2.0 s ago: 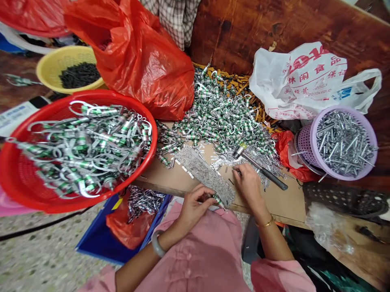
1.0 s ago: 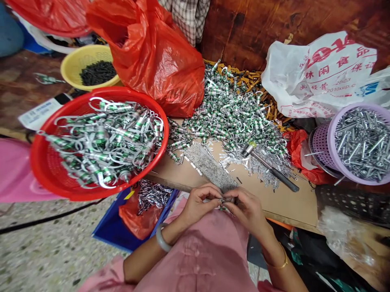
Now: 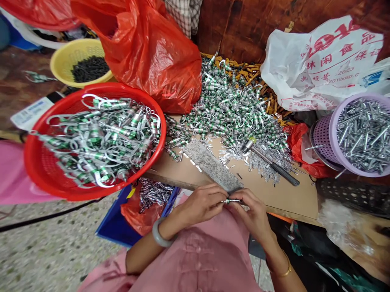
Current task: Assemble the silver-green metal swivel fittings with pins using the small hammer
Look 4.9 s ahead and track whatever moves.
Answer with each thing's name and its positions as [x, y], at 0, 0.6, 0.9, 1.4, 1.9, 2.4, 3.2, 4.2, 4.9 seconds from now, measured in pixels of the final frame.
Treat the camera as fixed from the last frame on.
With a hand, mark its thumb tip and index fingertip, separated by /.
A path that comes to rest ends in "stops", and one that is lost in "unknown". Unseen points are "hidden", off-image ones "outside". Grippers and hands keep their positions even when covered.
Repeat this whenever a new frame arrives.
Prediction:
small hammer with black grip: [271, 163] [271, 163] [271, 163] [271, 163] [271, 163] [271, 163] [262, 203] [274, 157] [274, 157]
silver-green swivel fitting: [230, 201] [232, 202] [225, 194] [225, 193] [224, 194] [224, 194] [224, 194] [225, 197] [227, 198]
left hand: [223, 204]/[230, 208] [234, 205]/[223, 196] [225, 196]/[214, 189] [225, 196]/[215, 188] [226, 196]/[215, 189] [225, 196]/[215, 189] [226, 196]/[215, 188] [224, 198]/[221, 200] [222, 198]/[224, 199]
right hand: [231, 204]/[229, 201] [238, 199]/[239, 207] [237, 167]/[234, 167] [236, 188]/[234, 187] [237, 186]/[236, 189] [243, 173]/[240, 172] [252, 197]/[244, 187] [229, 195]/[227, 194] [229, 202]/[226, 197]

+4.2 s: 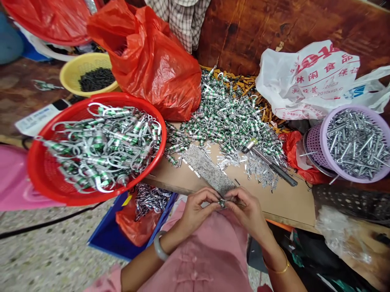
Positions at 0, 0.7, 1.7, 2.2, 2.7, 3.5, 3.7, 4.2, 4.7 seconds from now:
small hammer with black grip: [270, 163] [270, 163] [270, 163] [270, 163] [270, 163] [260, 208] [284, 188] [270, 163] [271, 156]
silver-green swivel fitting: [222, 203] [224, 204] [223, 201] [223, 199] [223, 199] [223, 200] [194, 189] [210, 175] [221, 165]
left hand: [221, 203]/[219, 206] [220, 203]/[222, 205] [224, 204]/[213, 194] [224, 204]/[214, 195] [224, 204]/[214, 195] [224, 204]/[214, 195] [184, 191]/[188, 181] [202, 142]/[204, 141] [222, 161]/[223, 159]
right hand: [226, 201]/[224, 200] [226, 207]/[224, 203] [246, 166]/[246, 167] [234, 190]/[230, 191] [247, 171]/[245, 168] [253, 205]/[246, 195] [271, 186]/[272, 177] [260, 148]/[256, 143] [254, 172]/[249, 165]

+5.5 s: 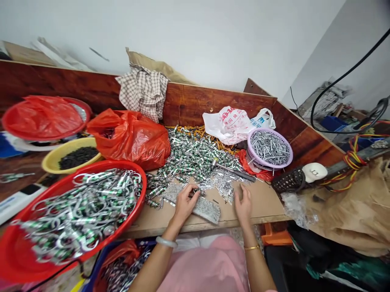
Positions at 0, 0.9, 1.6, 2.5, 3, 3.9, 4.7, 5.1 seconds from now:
silver-green swivel fitting: [199, 192] [198, 194] [197, 194] [206, 209] [206, 213] [209, 214] [211, 213] [205, 214]
left hand: [198, 190]/[198, 190] [200, 193]/[202, 193] [198, 193]/[199, 194] [201, 207]/[202, 207] [202, 213]/[204, 212] [203, 212]/[205, 215] stops
right hand: [235, 192]/[238, 183] [245, 188]/[246, 182] [254, 189]/[254, 184] [233, 198]/[231, 199] [222, 193]/[221, 193] [229, 186]/[227, 187] [226, 199]/[225, 200] [207, 211]/[207, 215]

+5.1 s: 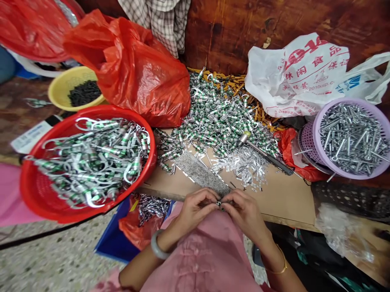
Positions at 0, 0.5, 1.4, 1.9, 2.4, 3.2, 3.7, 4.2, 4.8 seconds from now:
silver-green swivel fitting: [219, 204] [220, 200] [226, 216] [222, 208] [221, 208] stops
left hand: [219, 203]/[218, 205] [215, 198]/[215, 200] [225, 219]/[216, 207] [220, 209]/[210, 202] [221, 210]/[210, 202] [221, 210]/[212, 204] [221, 210]/[212, 205] [221, 209]/[213, 205] [218, 207]/[210, 204]
right hand: [222, 202]/[221, 205] [222, 203]/[220, 200] [227, 213]/[229, 219] [254, 189]/[254, 190] [256, 191]/[253, 188] [232, 197]/[230, 199] [229, 196]/[226, 198] [226, 202]/[223, 205] [253, 147]/[253, 146]

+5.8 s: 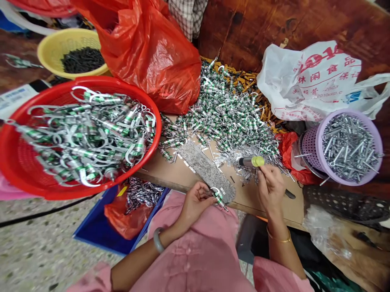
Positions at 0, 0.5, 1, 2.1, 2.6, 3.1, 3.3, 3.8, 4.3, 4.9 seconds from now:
small hammer with black grip: [270, 177] [260, 173] [260, 173] [260, 173] [260, 173] [264, 185] [258, 212] [268, 170] stops
left hand: [219, 199]/[208, 193] [220, 199]/[209, 193] [220, 199]/[210, 194] [220, 200]/[210, 194] [220, 200]/[210, 195] [220, 199]/[210, 195] [220, 200]/[210, 195] [218, 198]/[220, 196] [220, 201]/[223, 202] [219, 205]/[223, 205]
right hand: [261, 173]/[256, 165] [231, 184]/[229, 183] [229, 189]/[226, 190] [231, 199]/[227, 199] [232, 186]/[230, 185] [249, 179]/[244, 172] [248, 206]/[239, 196] [258, 165]/[254, 162] [248, 185]/[246, 186] [224, 205]/[224, 207]

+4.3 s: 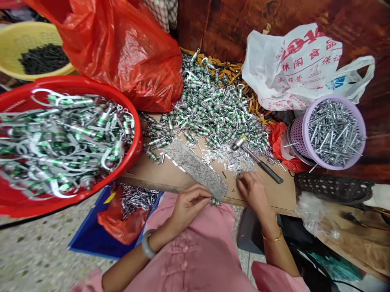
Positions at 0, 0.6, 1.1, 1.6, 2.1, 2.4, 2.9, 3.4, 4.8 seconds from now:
silver-green swivel fitting: [214, 201] [210, 202] [214, 200] [217, 205] [212, 198] [212, 198] [210, 197] stops
left hand: [211, 199]/[213, 200] [209, 203]/[213, 203] [209, 202]/[213, 204] [216, 206]/[206, 196] [211, 198]/[200, 191] stops
right hand: [239, 180]/[237, 181] [215, 202]/[214, 204] [215, 202]/[214, 201] [218, 202]/[220, 210] [240, 183]/[237, 180] [218, 189]/[216, 191] [229, 175]/[226, 174] [217, 188]/[215, 189] [210, 188]/[208, 192]

